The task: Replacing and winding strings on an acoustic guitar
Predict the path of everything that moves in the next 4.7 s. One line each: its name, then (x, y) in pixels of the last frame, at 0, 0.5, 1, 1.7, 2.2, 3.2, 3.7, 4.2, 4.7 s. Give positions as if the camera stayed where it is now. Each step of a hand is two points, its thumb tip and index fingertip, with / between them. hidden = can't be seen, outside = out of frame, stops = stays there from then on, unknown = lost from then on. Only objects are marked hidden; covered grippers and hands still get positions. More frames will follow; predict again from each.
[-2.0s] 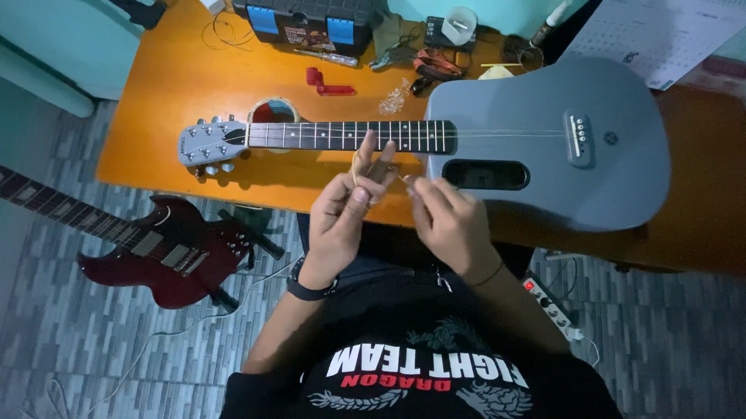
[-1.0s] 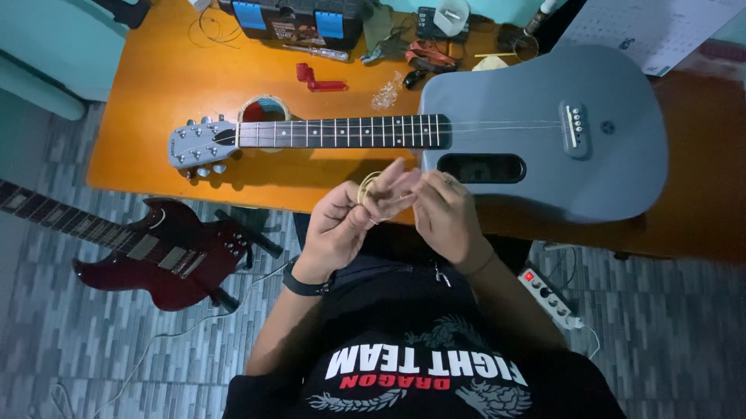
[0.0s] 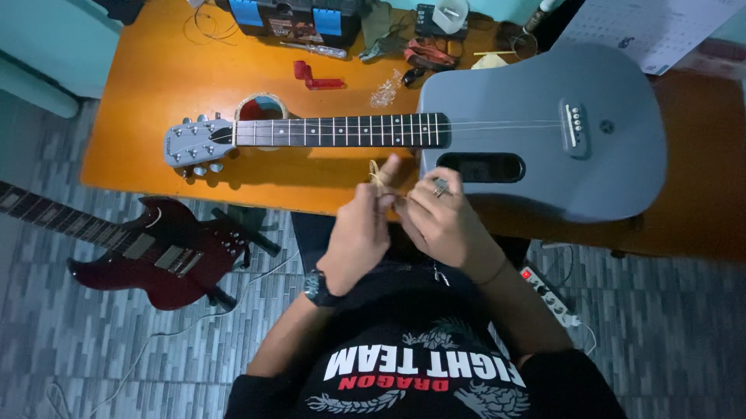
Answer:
coiled bronze guitar string: (377, 179) (402, 216) (403, 212) (409, 200) (426, 203) (405, 178) (421, 192) (427, 192) (410, 187)
left hand: (390, 201)/(381, 205) (407, 215)/(412, 231) (399, 198)/(403, 210) (401, 187)/(402, 199) (385, 201)/(384, 216) (399, 189)/(382, 202) (405, 196)/(413, 195) (420, 224)/(408, 216) (393, 197)/(408, 203)
right hand: (397, 210)/(406, 211) (408, 222)/(402, 215) (419, 190)/(417, 200) (434, 178)/(427, 193) (448, 164)/(441, 179) (433, 176)/(424, 180) (455, 161)/(444, 164) (457, 157)/(443, 159) (435, 164)/(427, 169)

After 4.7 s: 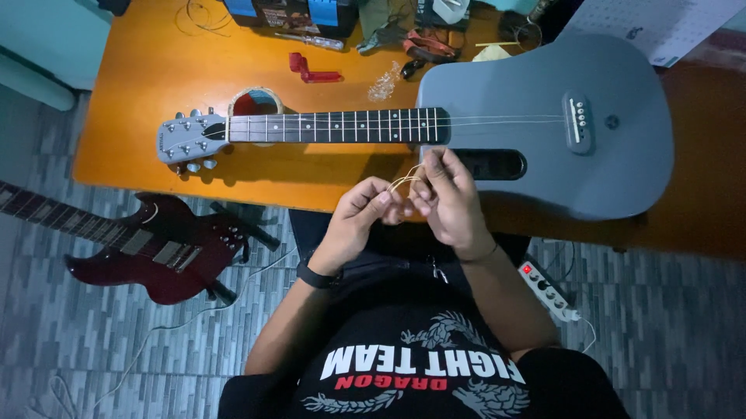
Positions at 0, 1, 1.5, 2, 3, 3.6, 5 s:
left hand: (389, 193)/(404, 199) (395, 181)/(398, 198) (385, 173)/(393, 191) (389, 167)/(396, 183) (385, 171)/(395, 184) (389, 168)/(393, 180) (389, 159)/(388, 168)
right hand: (433, 158)/(425, 163) (424, 163)/(420, 156) (418, 180)/(405, 164) (406, 191)/(418, 153) (408, 192)/(416, 172) (417, 182)/(416, 155) (408, 191)/(396, 174)

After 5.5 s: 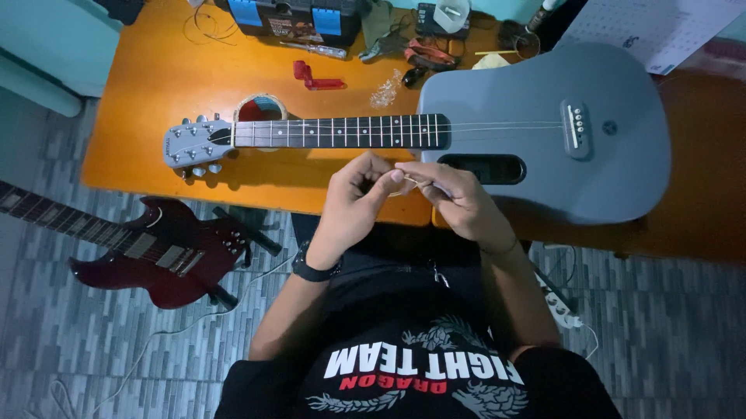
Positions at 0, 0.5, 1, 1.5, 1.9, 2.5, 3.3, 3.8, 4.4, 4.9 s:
coiled bronze guitar string: (404, 183) (412, 180) (412, 181) (401, 184) (395, 178) (399, 183) (377, 185) (355, 149) outside outside
left hand: (398, 171)/(398, 178) (391, 187)/(391, 189) (379, 191)/(384, 187) (396, 200)/(391, 194) (387, 186)/(380, 187) (391, 199)/(390, 187) (368, 186)/(369, 185) (348, 161)/(347, 157) outside outside
right hand: (426, 192)/(401, 169) (417, 168)/(410, 188) (424, 163)/(415, 181) (418, 169)/(407, 182) (414, 168)/(398, 171) (413, 164)/(399, 171) (396, 185)/(386, 186) (376, 152)/(369, 143) outside outside

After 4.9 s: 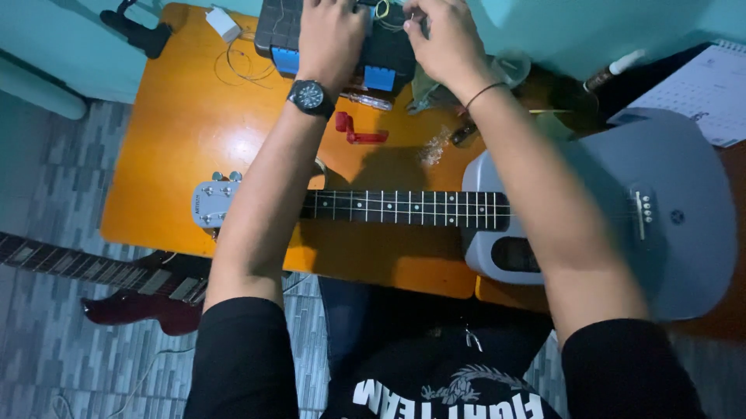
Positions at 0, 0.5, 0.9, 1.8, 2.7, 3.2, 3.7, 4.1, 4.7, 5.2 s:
long bronze guitar string: (478, 214) (478, 214) (478, 214) (478, 214) (478, 214) (413, 209) (404, 220) (411, 241) (466, 358) outside
left hand: (373, 26)/(363, 9) (301, 196)/(296, 194) (206, 251)/(193, 250) (206, 216)/(199, 203) (215, 191)/(212, 195) (205, 192)/(199, 192) (197, 198)/(197, 197) (189, 203)/(189, 201) (407, 242)/(414, 250) (393, 155)/(341, 120)
right hand: (407, 20)/(409, 16) (448, 193)/(447, 187) (436, 216)/(439, 211) (348, 213)/(358, 207) (299, 201)/(304, 193) (247, 190)/(245, 182) (229, 195)/(237, 194) (249, 172)/(261, 172) (359, 175)/(346, 165) (703, 260)/(692, 256)

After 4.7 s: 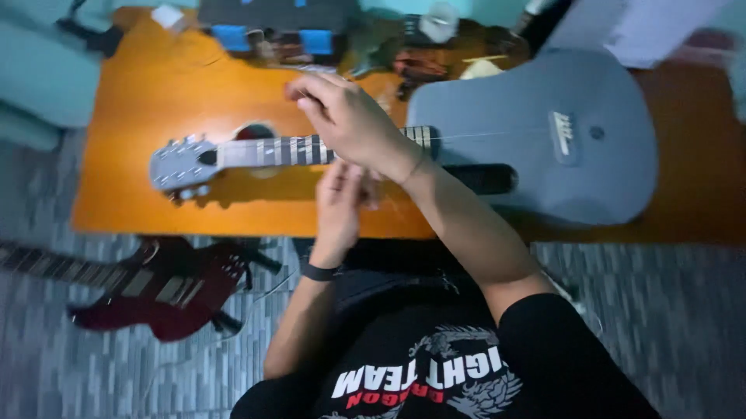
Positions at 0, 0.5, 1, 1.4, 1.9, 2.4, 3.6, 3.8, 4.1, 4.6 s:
long bronze guitar string: (394, 204) (398, 134) stops
small metal pliers: hidden hidden hidden (684, 147) (577, 138) (568, 133) (593, 137) (604, 135) (677, 149) (650, 163)
left hand: (359, 166)/(369, 176) (334, 88)/(283, 66) (512, 131)/(522, 108) (539, 133)/(557, 115) (557, 126)/(562, 124) (548, 126)/(567, 126) (568, 118)/(570, 120) (585, 115)/(586, 113) (590, 106)/(592, 109) (590, 112)/(593, 111)
right hand: (300, 100)/(288, 95) (634, 149)/(627, 152) (628, 171)/(632, 166) (688, 163)/(687, 142) (596, 153)/(577, 144) (592, 163)/(579, 156) (593, 156)/(595, 130) (602, 153)/(598, 136) (681, 163)/(661, 152) (648, 153)/(653, 145)

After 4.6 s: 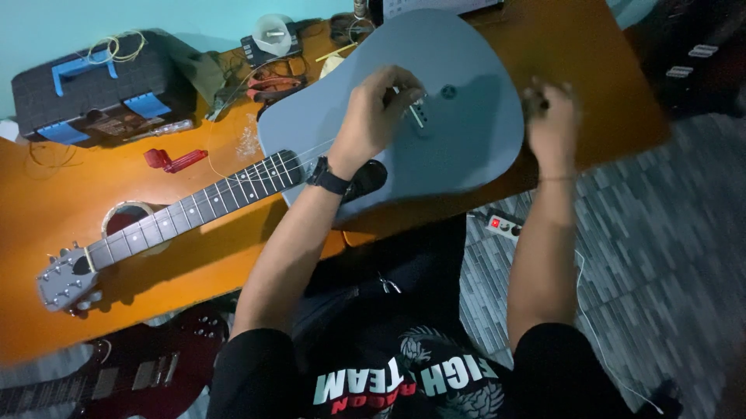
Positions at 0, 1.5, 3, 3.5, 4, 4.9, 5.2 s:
long bronze guitar string: (251, 179) (209, 148) (236, 244) (208, 272) (248, 271) (242, 280) (234, 272)
left hand: (417, 92)/(417, 90) (235, 203)/(239, 197) (209, 281)/(231, 276) (141, 317)/(157, 312) (223, 299)/(237, 290) (206, 311)/(219, 305) (210, 303)/(221, 294)
right hand: (531, 92)/(535, 81) (226, 138)/(171, 174) (221, 213)/(210, 220) (243, 257)/(262, 253) (257, 270)/(260, 272) (276, 247)/(279, 245) (251, 299)/(270, 296)

